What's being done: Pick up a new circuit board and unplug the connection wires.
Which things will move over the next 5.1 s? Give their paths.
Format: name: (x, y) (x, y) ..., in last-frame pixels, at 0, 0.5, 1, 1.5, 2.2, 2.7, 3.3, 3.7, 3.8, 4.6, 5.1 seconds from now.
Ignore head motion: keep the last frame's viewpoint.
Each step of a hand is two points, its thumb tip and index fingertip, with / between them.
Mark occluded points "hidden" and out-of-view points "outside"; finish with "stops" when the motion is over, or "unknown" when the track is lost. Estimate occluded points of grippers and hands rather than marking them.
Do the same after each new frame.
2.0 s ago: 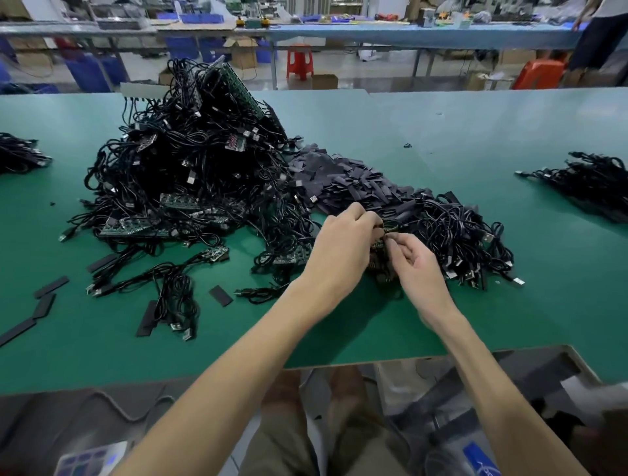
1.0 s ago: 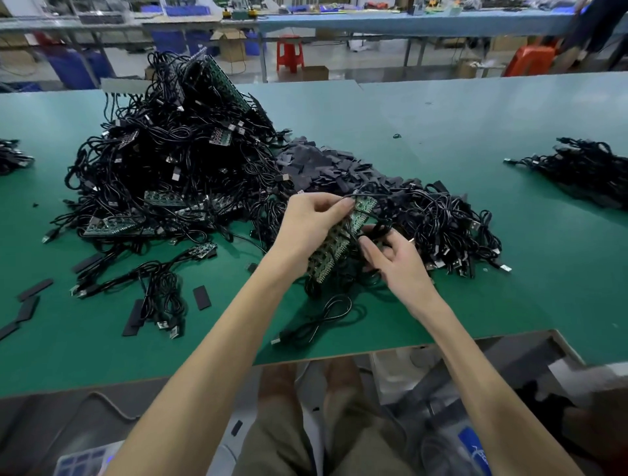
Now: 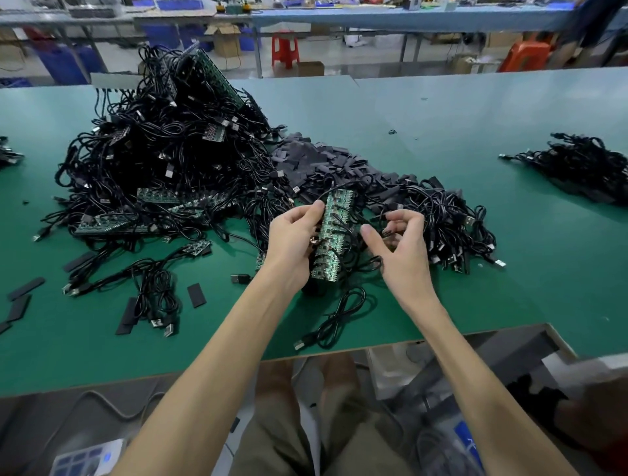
green circuit board strip with black USB cables: (334, 236) (328, 237) (328, 250) (329, 256) (347, 242) (350, 245) (381, 254) (396, 261) (396, 261) (412, 258) (406, 250)
second green circuit board strip with black cables: hidden hidden hidden hidden (282, 259) (306, 256) (337, 252) (319, 241) (303, 231) (258, 231) (269, 237)
left hand: (323, 205)/(329, 214) (315, 217)/(330, 221) (323, 218)/(329, 223) (324, 221)/(311, 247) (326, 204)/(328, 234) (327, 211)/(315, 251) (346, 239)/(342, 252) (308, 247)/(316, 238) (295, 237)/(303, 229) (283, 225)/(277, 221) (357, 248)/(351, 247)
right hand: (364, 226)/(387, 217) (362, 225)/(376, 213) (343, 241)/(350, 219) (359, 235)/(357, 220) (369, 231)/(364, 229) (370, 230)/(363, 228) (377, 229)/(372, 237) (383, 229)/(375, 226) (383, 229)/(374, 227) (396, 221)/(391, 231) (385, 226)/(366, 227)

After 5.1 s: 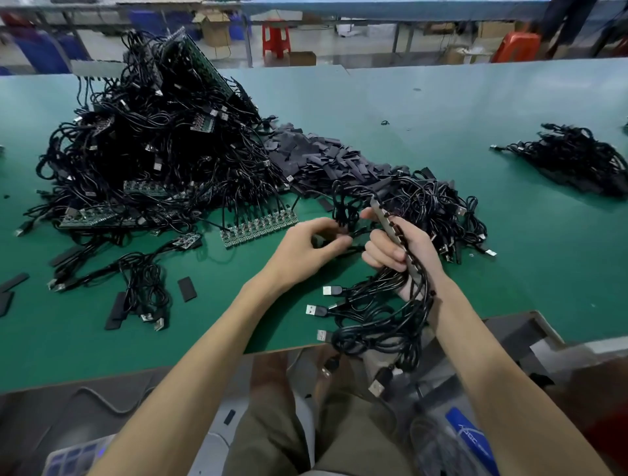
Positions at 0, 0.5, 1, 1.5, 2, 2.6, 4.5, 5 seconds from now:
green circuit board strip with black USB cables: (397, 240) (371, 261) (366, 272) (364, 269) (364, 277) (363, 273) hidden hidden
left hand: (349, 239)/(343, 238) (300, 208)/(308, 207) (329, 224)/(329, 192) (327, 217)/(321, 239) (336, 227)/(315, 260) (336, 219)/(325, 252) (351, 197)/(341, 234) (341, 155)/(330, 201)
right hand: (377, 216)/(358, 217) (357, 231)/(347, 232) (344, 236)/(342, 242) (343, 234)/(341, 242) (338, 238)/(336, 247) (342, 231)/(334, 240) unknown

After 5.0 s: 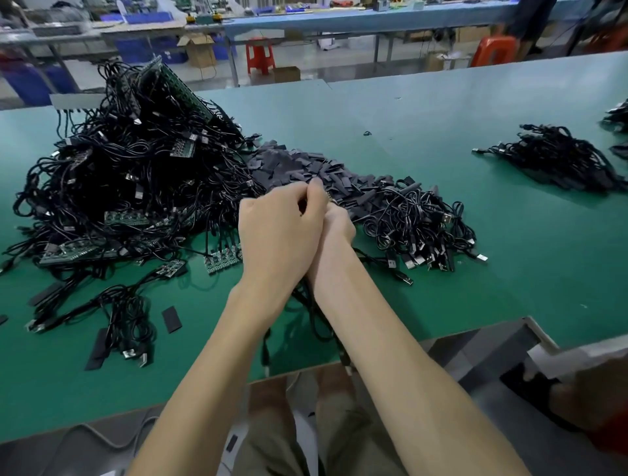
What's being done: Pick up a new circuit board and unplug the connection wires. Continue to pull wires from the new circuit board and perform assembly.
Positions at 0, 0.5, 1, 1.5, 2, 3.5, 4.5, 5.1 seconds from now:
green circuit board strip with black USB cables: hidden (319, 212) (302, 209) (368, 174) (307, 199) (286, 198) (274, 204) (271, 204)
bundled black USB cable with small board: hidden hidden hidden hidden hidden (329, 237) (328, 230) (321, 271)
left hand: (313, 177)/(304, 224) (309, 228)/(309, 240) (300, 213)/(300, 238) (357, 161)/(372, 191) (312, 202)/(321, 226) (292, 182)/(308, 216) (271, 201)/(287, 193) (261, 201)/(273, 195)
right hand: (321, 202)/(305, 205) (325, 213)/(330, 207) (325, 217)/(329, 207) (319, 229)/(318, 216) (315, 229)/(316, 213) (325, 212)/(318, 229) (316, 229)/(320, 229) (300, 238)/(299, 244)

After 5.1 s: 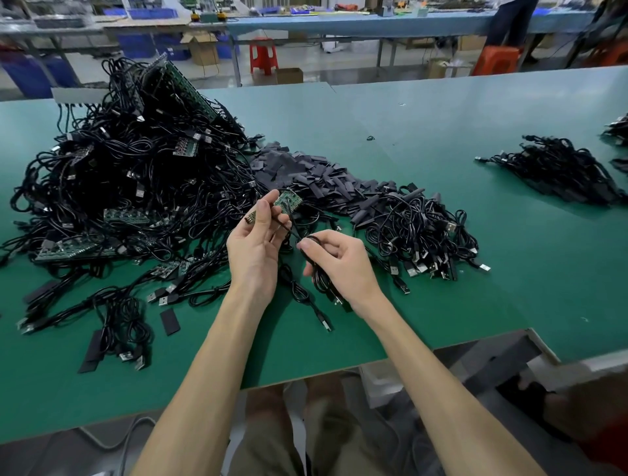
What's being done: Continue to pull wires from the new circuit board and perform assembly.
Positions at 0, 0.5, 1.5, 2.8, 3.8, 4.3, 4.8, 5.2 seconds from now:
green circuit board strip with black USB cables: (276, 207) (278, 206) (278, 220) stops
bundled black USB cable with small board: (325, 277) (330, 273) (312, 309) (313, 316) stops
left hand: (266, 204)/(278, 198) (281, 207)/(292, 206) (316, 225)/(324, 251) (316, 232)/(316, 261) (313, 229)/(313, 266) (310, 228)/(317, 268) (305, 220)/(308, 275) (309, 221)/(303, 270)
right hand: (304, 242)/(303, 248) (316, 239)/(309, 258) (343, 198)/(342, 194) (349, 219)/(335, 211) (333, 237)/(329, 237) (338, 234)/(331, 234) (333, 240)/(329, 237) (340, 230)/(336, 236)

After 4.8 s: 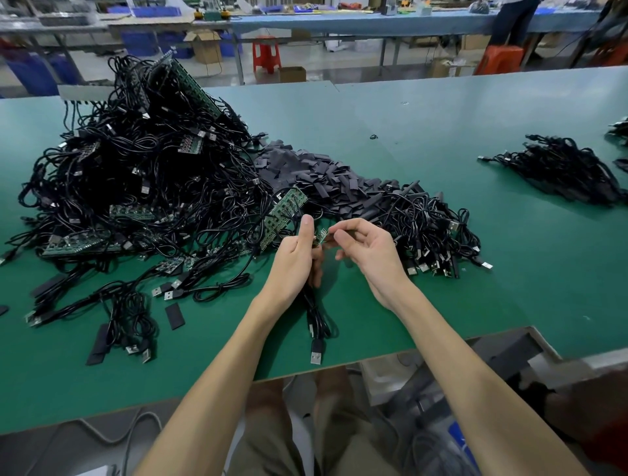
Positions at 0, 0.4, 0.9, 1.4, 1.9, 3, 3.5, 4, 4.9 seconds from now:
flat black heat-shrink sleeve: (335, 234) (341, 233) (333, 234) (336, 232) (338, 235) (342, 239) (340, 240) (340, 237) (357, 226)
left hand: (309, 216)/(311, 271) (313, 217)/(307, 265) (321, 226)/(311, 265) (320, 228)/(313, 267) (315, 226)/(318, 271) (313, 231)/(313, 273) (316, 229)/(313, 273) (312, 218)/(313, 272) (326, 233)/(334, 260)
right hand: (336, 236)/(332, 233) (343, 226)/(339, 233) (335, 232)/(327, 234) (336, 237)/(334, 224) (330, 244)/(328, 226) (339, 242)/(329, 235) (339, 244)/(328, 236) (334, 243)/(329, 225) (350, 230)/(349, 228)

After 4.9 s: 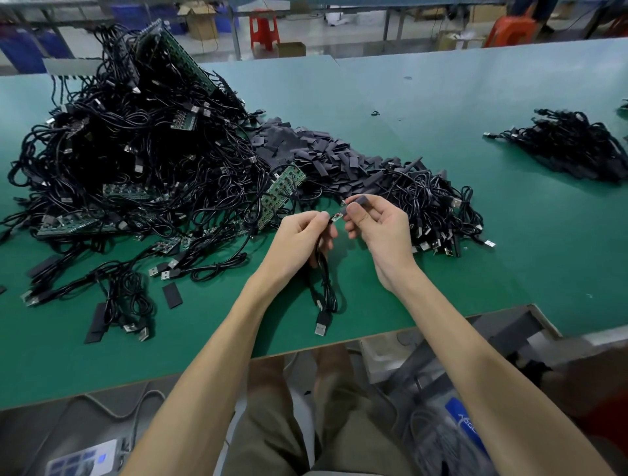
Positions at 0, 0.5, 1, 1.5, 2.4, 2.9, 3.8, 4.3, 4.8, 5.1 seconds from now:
green circuit board strip with black USB cables: (281, 195) (281, 195) (281, 195) (281, 195) (281, 195) (281, 195) (281, 195) (281, 195) (309, 196) (320, 220)
bundled black USB cable with small board: (324, 285) (327, 284) (325, 276) (322, 276) (332, 287) (331, 289) (335, 224) (386, 203) hidden hidden
flat black heat-shrink sleeve: (356, 204) (349, 208) (350, 208) (348, 209) (343, 213) (343, 214) (338, 144) hidden hidden hidden
left hand: (324, 212)/(333, 239) (324, 212)/(329, 236) (330, 219)/(337, 228) (328, 220)/(336, 230) (329, 226)/(313, 242) (330, 226)/(313, 244) (347, 171)/(348, 200) (330, 175)/(340, 164) (312, 199)/(304, 187) (326, 220)/(321, 211)
right hand: (349, 208)/(348, 206) (339, 215)/(338, 213) (340, 214)/(340, 211) (338, 215)/(338, 212) (342, 212)/(334, 217) (343, 211)/(335, 217) (338, 222)/(330, 218) (327, 231)/(323, 229) (334, 221)/(335, 211) (340, 220)/(336, 216)

